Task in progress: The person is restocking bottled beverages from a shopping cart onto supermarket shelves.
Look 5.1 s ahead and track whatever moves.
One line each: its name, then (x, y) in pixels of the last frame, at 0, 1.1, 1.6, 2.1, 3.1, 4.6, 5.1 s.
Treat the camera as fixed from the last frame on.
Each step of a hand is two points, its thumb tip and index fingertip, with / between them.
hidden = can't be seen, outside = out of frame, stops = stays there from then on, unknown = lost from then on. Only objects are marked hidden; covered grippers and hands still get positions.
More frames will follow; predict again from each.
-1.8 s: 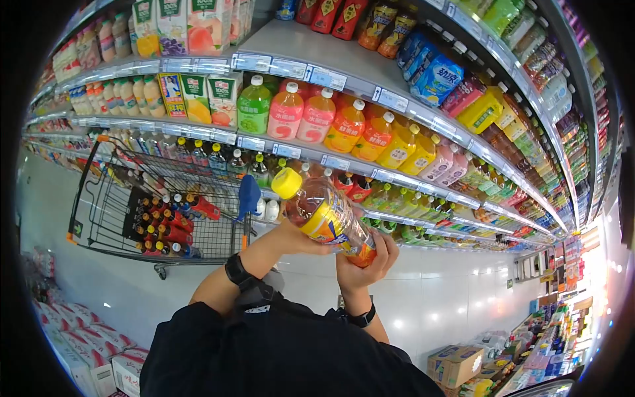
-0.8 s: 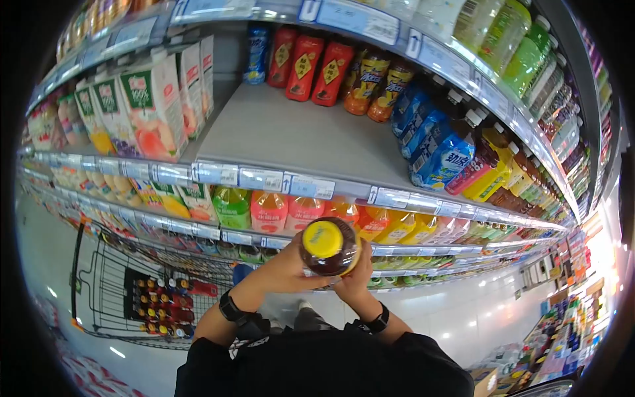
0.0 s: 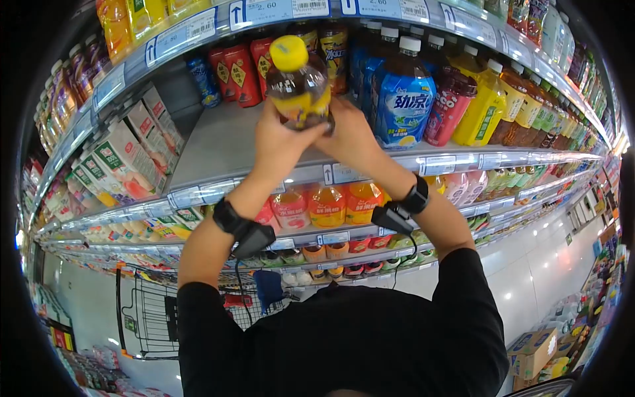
iced tea bottle with yellow cap and label: (300, 91) (311, 69) (320, 59) (331, 54) (334, 56) (335, 54) (334, 69)
left hand: (324, 127)/(297, 96) (322, 97)/(306, 73) (312, 69)/(327, 75) (321, 64)/(333, 69) (294, 84)/(302, 78) (308, 103)/(309, 83) (282, 274)/(280, 263)
right hand: (313, 136)/(321, 105) (317, 116)/(329, 87) (309, 86)/(331, 79) (321, 79)/(325, 93) (315, 73)/(320, 92) (306, 98)/(320, 82) (311, 264)/(303, 250)

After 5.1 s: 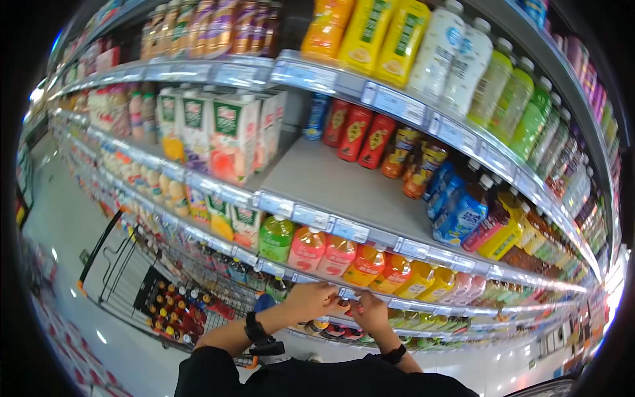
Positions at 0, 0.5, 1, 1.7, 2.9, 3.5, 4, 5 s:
red-label plum drink bottle with gold cap: hidden hidden hidden hidden (176, 308) (197, 293) (216, 276) (187, 249)
left hand: (336, 303)/(336, 294) (290, 376)/(291, 372) (254, 394)/(254, 392) (163, 315)/(165, 314) (183, 324)/(177, 304) (212, 305)/(204, 288) (227, 283)/(226, 274) (197, 261)/(196, 250)
right hand: (353, 305)/(353, 291) (304, 369)/(302, 357) (273, 384)/(270, 375) (172, 321)/(173, 312) (179, 316)/(183, 310) (190, 298)/(191, 279) (196, 370)/(173, 356) (150, 340)/(142, 334)

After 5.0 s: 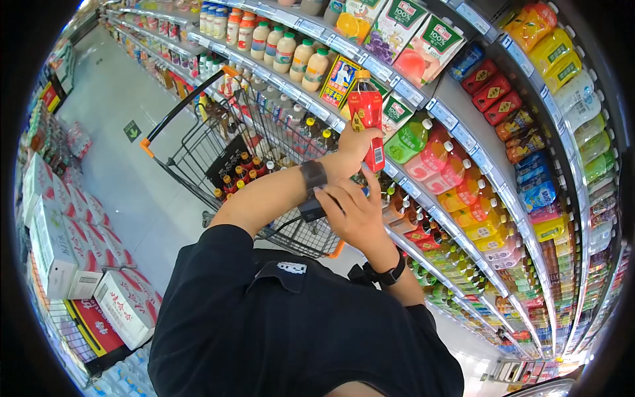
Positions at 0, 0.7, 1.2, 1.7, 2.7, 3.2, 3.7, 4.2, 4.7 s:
red-label plum drink bottle with gold cap: (366, 119) (380, 107) (396, 120) (384, 143) (436, 177) (486, 201) (516, 233) (520, 228) (520, 208)
left hand: (377, 133)/(373, 124) (385, 128)/(396, 116) (391, 148)/(417, 124) (369, 175)/(418, 161) (434, 200)/(456, 182) (489, 214)/(482, 193) (521, 250)/(510, 220) (519, 247)/(517, 219) (519, 200)/(526, 182)
right hand: (331, 201)/(324, 193) (379, 173)/(406, 144) (370, 191)/(402, 157) (345, 222)/(397, 177) (439, 253)/(413, 197) (481, 243)/(477, 247) (513, 279)/(519, 287) (521, 270)/(529, 267) (518, 203)/(536, 182)

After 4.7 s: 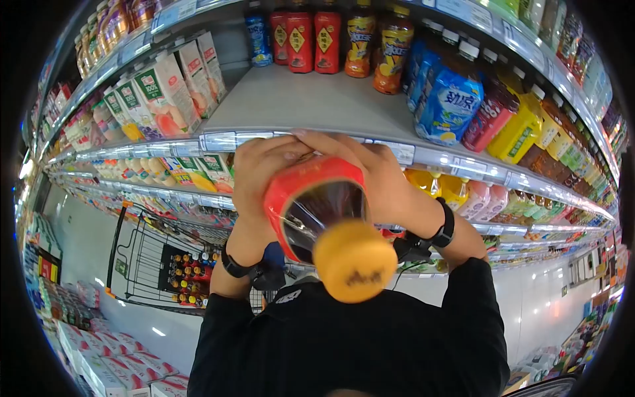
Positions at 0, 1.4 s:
red-label plum drink bottle with gold cap: (317, 210) (270, 45)
left hand: (317, 191)/(296, 150) (269, 44)/(267, 39)
right hand: (319, 197)/(308, 134) (270, 59)/(282, 52)

